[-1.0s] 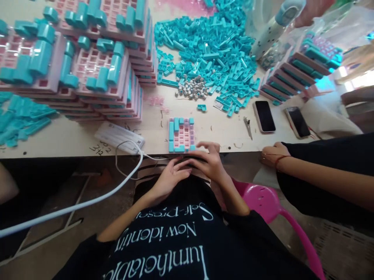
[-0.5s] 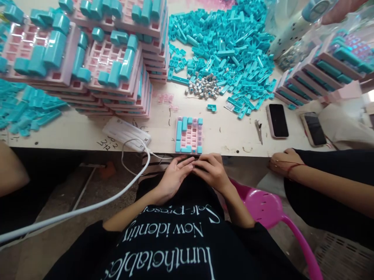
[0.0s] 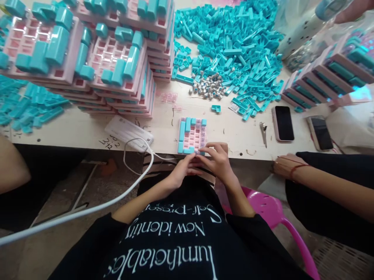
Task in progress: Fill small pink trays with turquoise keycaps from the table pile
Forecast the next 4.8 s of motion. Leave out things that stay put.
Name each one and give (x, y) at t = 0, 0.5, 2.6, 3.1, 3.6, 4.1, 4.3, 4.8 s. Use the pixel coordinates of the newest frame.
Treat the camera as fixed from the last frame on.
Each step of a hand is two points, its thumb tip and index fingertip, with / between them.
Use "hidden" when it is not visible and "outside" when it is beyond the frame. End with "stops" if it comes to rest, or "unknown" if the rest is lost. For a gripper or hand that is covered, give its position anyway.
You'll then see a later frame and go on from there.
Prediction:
small pink keyboard tray with turquoise keycaps: (192, 136) (192, 136) (191, 140) (202, 138) (200, 139) (193, 134) stops
right hand: (199, 155)/(200, 150) (198, 154)/(200, 153) (195, 157)/(196, 149) (224, 137)/(213, 136) (209, 99)/(206, 93) (206, 99)/(205, 99) (204, 98)/(202, 98) (185, 120)/(182, 110)

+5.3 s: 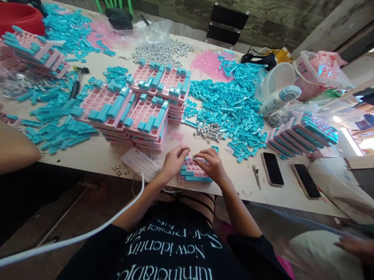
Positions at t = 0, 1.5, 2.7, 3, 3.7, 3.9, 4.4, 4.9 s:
left hand: (188, 151)/(189, 149) (190, 149)/(191, 149) (187, 159)/(184, 155) (191, 163)/(185, 155) (192, 162)/(186, 158) (193, 162)/(185, 157) (179, 152)/(178, 151) (181, 139)/(187, 153)
right hand: (195, 160)/(193, 157) (194, 158)/(191, 149) (195, 165)/(192, 162) (194, 166)/(191, 163) (193, 167)/(192, 170) (192, 167)/(190, 169) (185, 149)/(185, 143) (181, 149)/(182, 145)

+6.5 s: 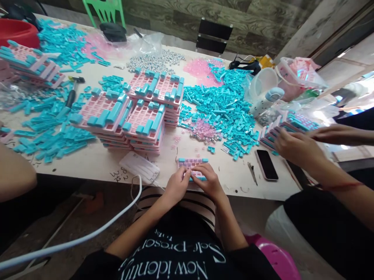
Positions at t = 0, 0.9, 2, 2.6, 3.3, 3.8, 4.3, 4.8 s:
left hand: (191, 170)/(190, 177) (182, 152)/(180, 154) (200, 158)/(196, 163) (189, 152)/(187, 150) (196, 154)/(190, 152) (193, 153)/(193, 153) (197, 157)/(197, 155) (194, 160)/(193, 156)
right hand: (193, 175)/(191, 171) (195, 152)/(195, 150) (200, 161)/(198, 157) (194, 166)/(192, 166) (194, 163)/(192, 163) (200, 162)/(197, 159) (198, 163)/(197, 159) (195, 165)/(195, 162)

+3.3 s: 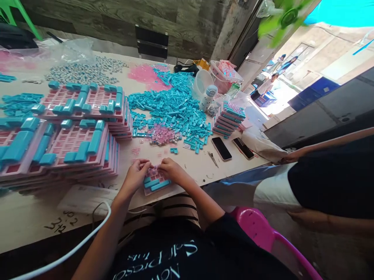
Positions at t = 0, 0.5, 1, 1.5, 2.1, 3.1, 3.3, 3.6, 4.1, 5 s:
left hand: (154, 162)/(150, 161) (151, 162)/(153, 161) (158, 164)/(159, 161) (157, 167)/(157, 163) (157, 169)/(157, 166) (159, 169)/(157, 166) (158, 170)/(156, 166) (158, 171)/(156, 166) stops
right hand: (158, 171)/(157, 171) (161, 168)/(158, 166) (159, 170)/(158, 166) (159, 172)/(159, 169) (159, 173)/(160, 175) (160, 174)/(159, 172) (160, 174)/(158, 172) (160, 173)/(160, 173) (160, 173)/(159, 174) (159, 151)/(157, 150)

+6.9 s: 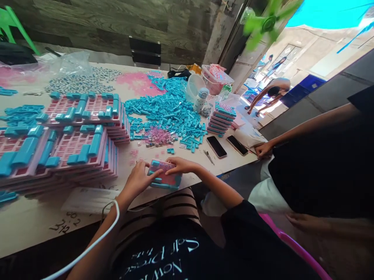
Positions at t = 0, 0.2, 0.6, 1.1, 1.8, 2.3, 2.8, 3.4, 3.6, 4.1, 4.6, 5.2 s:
small pink keyboard tray with turquoise keycaps: (164, 175) (162, 179) (157, 178) stops
left hand: (154, 168)/(150, 166) (139, 171)/(142, 166) (142, 167)/(146, 165) (153, 155)/(151, 163) (150, 167)/(151, 159) (157, 167)/(157, 164) (156, 167)/(159, 166) (154, 166)/(156, 166) (155, 166)/(158, 167) (156, 171)/(156, 178) (161, 165)/(162, 175) (163, 167)/(164, 170)
right hand: (166, 175)/(166, 169) (161, 177)/(157, 168) (159, 147)/(157, 145) (150, 161)/(151, 158) (164, 172)/(162, 172) (164, 171)/(162, 169) (164, 169)/(162, 169) (159, 178)/(157, 175) (159, 177)/(158, 176) (158, 177)/(158, 177) (163, 172)/(160, 171) (165, 170)/(161, 166)

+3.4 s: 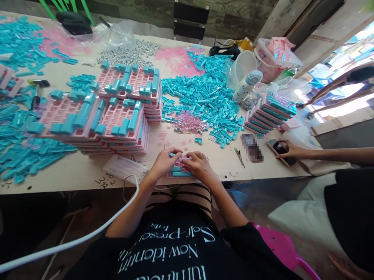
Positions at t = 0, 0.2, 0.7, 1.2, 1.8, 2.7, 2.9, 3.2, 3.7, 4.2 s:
left hand: (182, 154)/(184, 154) (183, 154)/(185, 155) (183, 159)/(181, 165) (190, 155)/(188, 164) (191, 157)/(191, 160) (190, 158)/(186, 154) stops
right hand: (184, 166)/(182, 162) (184, 165)/(183, 164) (183, 165)/(182, 165) (190, 162)/(187, 160) (193, 160)/(190, 156) (189, 160)/(189, 163) (189, 160)/(189, 165) (189, 160)/(188, 165) stops

